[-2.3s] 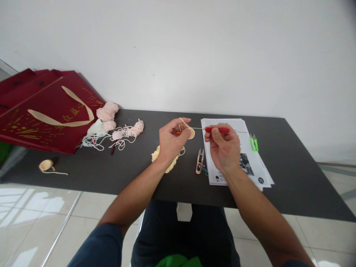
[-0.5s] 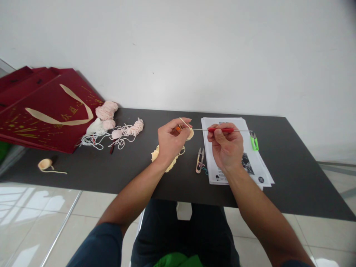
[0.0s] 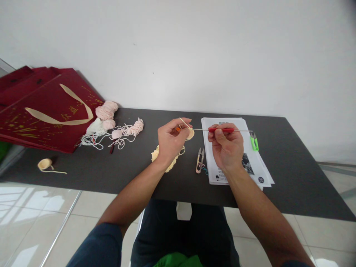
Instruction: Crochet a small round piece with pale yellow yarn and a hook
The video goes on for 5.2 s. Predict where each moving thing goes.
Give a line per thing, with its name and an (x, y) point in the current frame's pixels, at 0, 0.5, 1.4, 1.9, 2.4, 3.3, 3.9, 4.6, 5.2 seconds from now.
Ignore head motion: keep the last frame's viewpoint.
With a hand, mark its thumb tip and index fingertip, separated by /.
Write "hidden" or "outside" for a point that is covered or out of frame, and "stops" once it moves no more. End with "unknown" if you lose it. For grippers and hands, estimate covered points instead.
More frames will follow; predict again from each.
red-handled crochet hook: (221, 130) (222, 131) (222, 131) (221, 132) (217, 133) (215, 130) (213, 129) (215, 132) (210, 135)
left hand: (190, 129)/(191, 122) (190, 128)/(191, 122) (190, 128)/(192, 122) (191, 126)/(191, 122) (191, 125)/(189, 120) (193, 126)/(189, 119) (195, 129)/(190, 115) (195, 128)/(188, 111) (194, 125)/(187, 113)
right hand: (216, 128)/(219, 129) (217, 130)/(220, 130) (215, 130)/(220, 130) (213, 131)/(218, 130) (210, 132)/(215, 129) (210, 129)/(212, 127) (210, 127)/(211, 127) (210, 131)/(212, 129) (204, 135)/(205, 129)

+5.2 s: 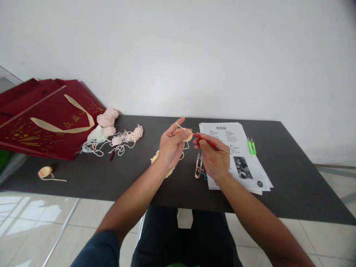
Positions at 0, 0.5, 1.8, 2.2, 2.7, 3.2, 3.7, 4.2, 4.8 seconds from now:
red-handled crochet hook: (206, 141) (216, 135) (209, 135) (205, 136) (208, 137) (218, 139) (215, 140) (205, 150) (210, 141)
left hand: (190, 131)/(184, 119) (192, 134)/(185, 119) (196, 138)/(193, 133) (193, 138)/(189, 121) (194, 137)/(188, 120) (192, 135)/(186, 121) (190, 135)/(184, 122) (186, 131)/(178, 120) (192, 135)/(186, 119)
right hand: (200, 141)/(202, 135) (210, 133)/(213, 132) (207, 132)/(207, 133) (202, 134)/(203, 134) (204, 135)/(205, 134) (210, 136)/(214, 137) (207, 139)/(212, 138) (196, 149)/(196, 146) (203, 139)/(206, 137)

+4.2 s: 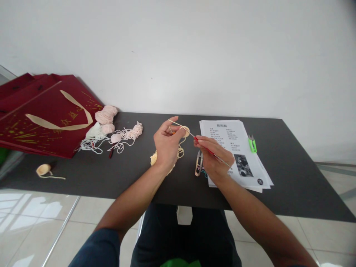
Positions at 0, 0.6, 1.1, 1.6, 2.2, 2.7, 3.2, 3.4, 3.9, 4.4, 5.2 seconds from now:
red-handled crochet hook: (206, 148) (212, 138) (218, 139) (219, 134) (212, 134) (204, 147) (212, 135) (217, 133) (218, 137) (216, 133) (216, 132)
small round pale yellow crochet piece: (185, 132) (191, 135) (187, 138) (189, 137) (190, 137) (188, 135) (189, 136) (187, 136) (181, 138) (182, 138) (186, 137)
left hand: (187, 129)/(178, 118) (193, 132)/(186, 116) (189, 134)/(188, 118) (192, 135)/(191, 125) (195, 134)/(191, 119) (192, 129)/(186, 116) (194, 134)/(189, 117) (192, 134)/(188, 116) (186, 137)/(190, 121) (188, 137)/(190, 126) (194, 134)/(191, 123)
right hand: (197, 146)/(197, 144) (205, 136)/(207, 135) (207, 138)/(211, 137) (212, 132)/(216, 133) (207, 132)/(208, 132) (195, 149)/(195, 143) (207, 134)/(210, 132) (211, 133)/(215, 133) (211, 137)/(215, 135) (212, 133)/(215, 132) (212, 130)/(213, 131)

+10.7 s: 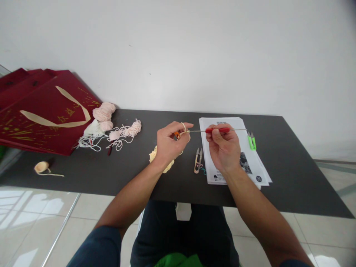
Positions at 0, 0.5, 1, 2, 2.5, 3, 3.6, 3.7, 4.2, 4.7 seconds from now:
red-handled crochet hook: (217, 131) (218, 130) (218, 130) (225, 130) (221, 132) stops
left hand: (188, 133)/(194, 127) (189, 133)/(191, 137) (189, 133)/(194, 132) (193, 132)/(192, 120) (193, 132)/(187, 112) (192, 132)/(184, 111) (192, 130)/(186, 115) stops
right hand: (213, 129)/(215, 130) (213, 128)/(217, 129) (213, 130)/(216, 130) (220, 128)/(223, 128) (214, 132)/(217, 131) (214, 131)/(218, 130) stops

